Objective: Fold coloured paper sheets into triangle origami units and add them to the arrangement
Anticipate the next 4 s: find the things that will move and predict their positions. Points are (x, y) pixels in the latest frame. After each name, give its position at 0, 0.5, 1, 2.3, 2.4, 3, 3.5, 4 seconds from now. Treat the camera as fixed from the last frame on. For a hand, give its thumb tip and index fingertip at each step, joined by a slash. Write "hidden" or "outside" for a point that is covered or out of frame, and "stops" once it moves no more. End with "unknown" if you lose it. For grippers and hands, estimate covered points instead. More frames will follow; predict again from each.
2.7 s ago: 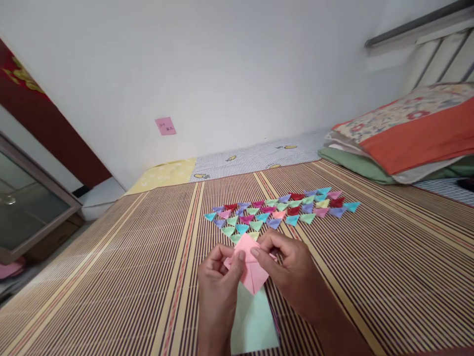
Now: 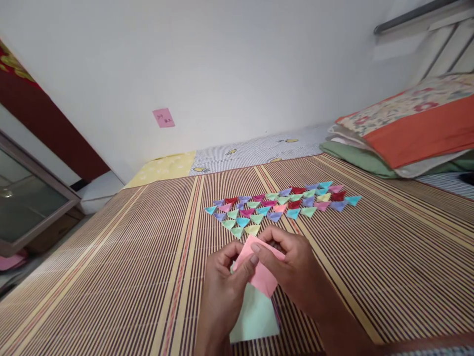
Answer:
pink folded origami paper: (259, 265) (252, 257) (246, 252) (269, 259) (268, 258) (270, 271) (256, 255) (254, 255)
left hand: (259, 253)/(253, 268) (249, 245)/(251, 247) (243, 242)/(242, 250) (251, 243)/(249, 271) (261, 251)/(256, 268) (279, 266)/(268, 278) (257, 248)/(256, 251) (256, 249)/(253, 257)
right hand: (256, 244)/(264, 258) (251, 245)/(267, 262) (261, 240)/(261, 258) (266, 230)/(272, 249) (265, 232)/(272, 251) (264, 237)/(277, 260) (258, 249)/(277, 261) (271, 237)/(273, 246)

